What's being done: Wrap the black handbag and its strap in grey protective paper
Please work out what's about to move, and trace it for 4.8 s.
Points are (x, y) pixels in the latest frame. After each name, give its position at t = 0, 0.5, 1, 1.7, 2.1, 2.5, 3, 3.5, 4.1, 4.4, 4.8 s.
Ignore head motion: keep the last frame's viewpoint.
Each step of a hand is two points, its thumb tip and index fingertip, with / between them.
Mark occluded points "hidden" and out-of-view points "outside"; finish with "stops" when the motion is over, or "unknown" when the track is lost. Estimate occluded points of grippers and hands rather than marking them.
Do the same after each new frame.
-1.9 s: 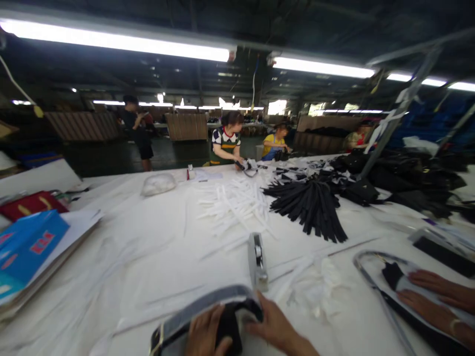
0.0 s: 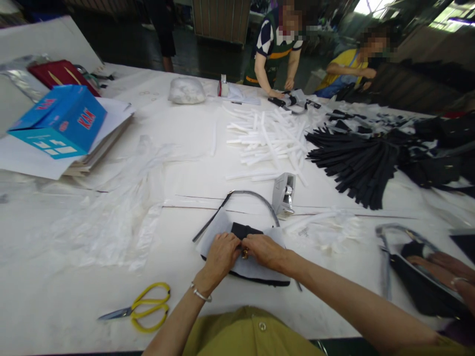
black handbag with strap: (245, 253) (242, 251) (241, 253) (241, 242) (247, 243) (247, 243) (246, 249) (247, 245) stops
grey protective paper sheet: (245, 264) (244, 264) (243, 264) (241, 246) (248, 248) (242, 242) (243, 228) (247, 243) (247, 243) (244, 241) (243, 241)
left hand: (237, 250)/(240, 249) (236, 249)/(238, 250) (236, 249)/(239, 251) (232, 241)/(236, 236) (243, 249)/(247, 241) (233, 288)/(227, 298) (242, 239)/(249, 238) (241, 243)/(246, 248) (242, 246)/(246, 249) (243, 258)/(246, 243) (237, 239)/(239, 240)

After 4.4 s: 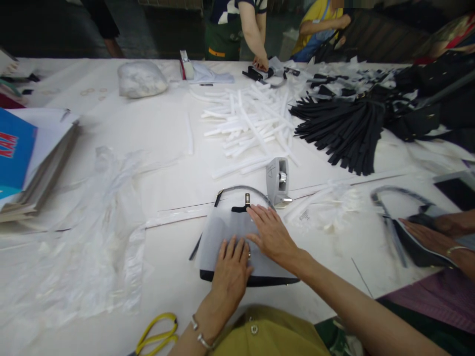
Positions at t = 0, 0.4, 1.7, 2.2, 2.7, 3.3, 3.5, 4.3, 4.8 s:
black handbag with strap: (248, 251) (246, 251) (246, 248) (247, 249) (246, 253) (248, 260) (248, 261) (249, 255) (247, 254)
grey protective paper sheet: (245, 247) (244, 245) (246, 245) (248, 246) (246, 251) (249, 266) (249, 265) (253, 256) (249, 258)
left hand: (248, 265)/(248, 246) (237, 246)/(240, 245) (219, 222)/(217, 213) (222, 221)/(228, 211) (239, 237)/(234, 223) (237, 244)/(228, 242) (238, 242)/(228, 244) (251, 248)/(245, 239) (248, 248)/(247, 245)
right hand: (247, 235)/(245, 213) (244, 248)/(243, 233) (268, 216)/(268, 209) (267, 221)/(265, 214) (250, 239)/(252, 227) (258, 237)/(262, 244) (259, 235)/(262, 241) (249, 223)/(247, 214) (248, 234)/(243, 231)

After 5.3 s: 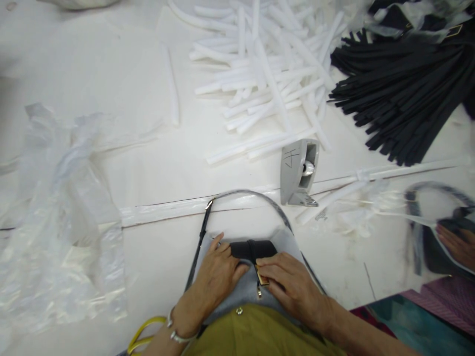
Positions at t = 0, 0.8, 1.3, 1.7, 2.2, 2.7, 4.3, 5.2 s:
black handbag with strap: (252, 282) (251, 288) (253, 291) (251, 289) (250, 282) (254, 280) (267, 286) (262, 252)
grey protective paper sheet: (250, 287) (251, 297) (254, 303) (248, 296) (247, 287) (251, 283) (244, 310) (298, 268)
left hand: (245, 264)/(244, 263) (248, 306)/(255, 296) (245, 318)/(252, 305) (245, 318)/(255, 309) (245, 314)/(257, 303) (204, 262)/(193, 244) (215, 297)/(217, 301) (216, 261)/(213, 254)
right hand: (268, 278)/(259, 276) (258, 299)/(252, 295) (258, 302)/(254, 301) (255, 294)/(249, 291) (253, 287)/(251, 284) (287, 253)/(294, 238) (326, 287)/(317, 265) (312, 281)/(308, 274)

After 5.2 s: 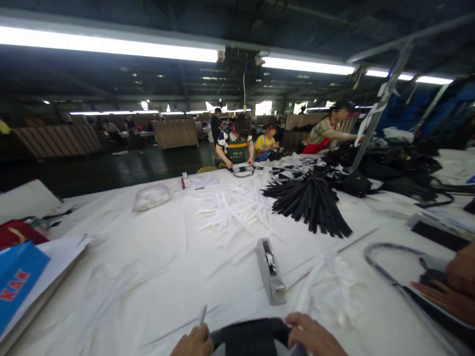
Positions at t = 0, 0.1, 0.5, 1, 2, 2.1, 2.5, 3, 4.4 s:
black handbag with strap: (249, 338) (251, 338) (258, 335) (267, 332) (250, 353) (251, 352) outside outside outside
grey protective paper sheet: (282, 349) (282, 349) (284, 346) (286, 342) outside outside outside outside outside

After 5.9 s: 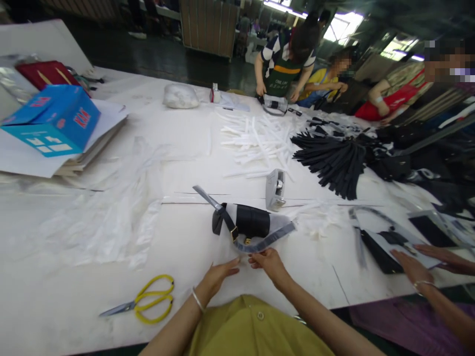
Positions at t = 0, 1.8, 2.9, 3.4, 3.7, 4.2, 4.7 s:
black handbag with strap: (247, 223) (238, 213) (238, 211) (238, 215) (238, 217) (238, 214) (240, 217)
grey protective paper sheet: (236, 245) (224, 228) (221, 229) (224, 233) (225, 236) (256, 221) (251, 232)
left hand: (240, 258)/(241, 259) (240, 238)/(239, 231) (236, 237)/(236, 235) unknown
right hand: (250, 253)/(251, 254) (242, 239)/(244, 230) (240, 234)/(244, 229) (246, 260)/(246, 258) (273, 206)/(273, 207) (267, 216)/(268, 215) (267, 224)/(268, 220)

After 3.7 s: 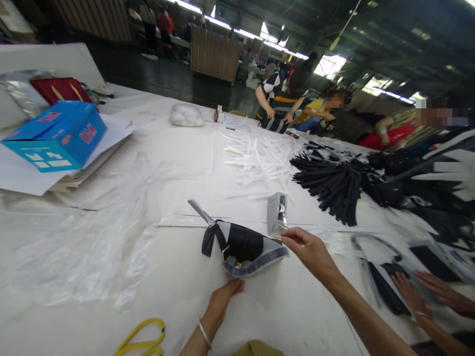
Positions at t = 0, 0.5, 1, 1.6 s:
grey protective paper sheet: (226, 267) (263, 254) (257, 266) (252, 262)
left hand: (238, 277)/(239, 282) (228, 231)/(230, 222) (226, 229)/(226, 230) (223, 218)/(221, 221)
right hand: (283, 240)/(282, 240) (274, 248)/(275, 247) (274, 258)/(275, 252) (276, 240)/(278, 241)

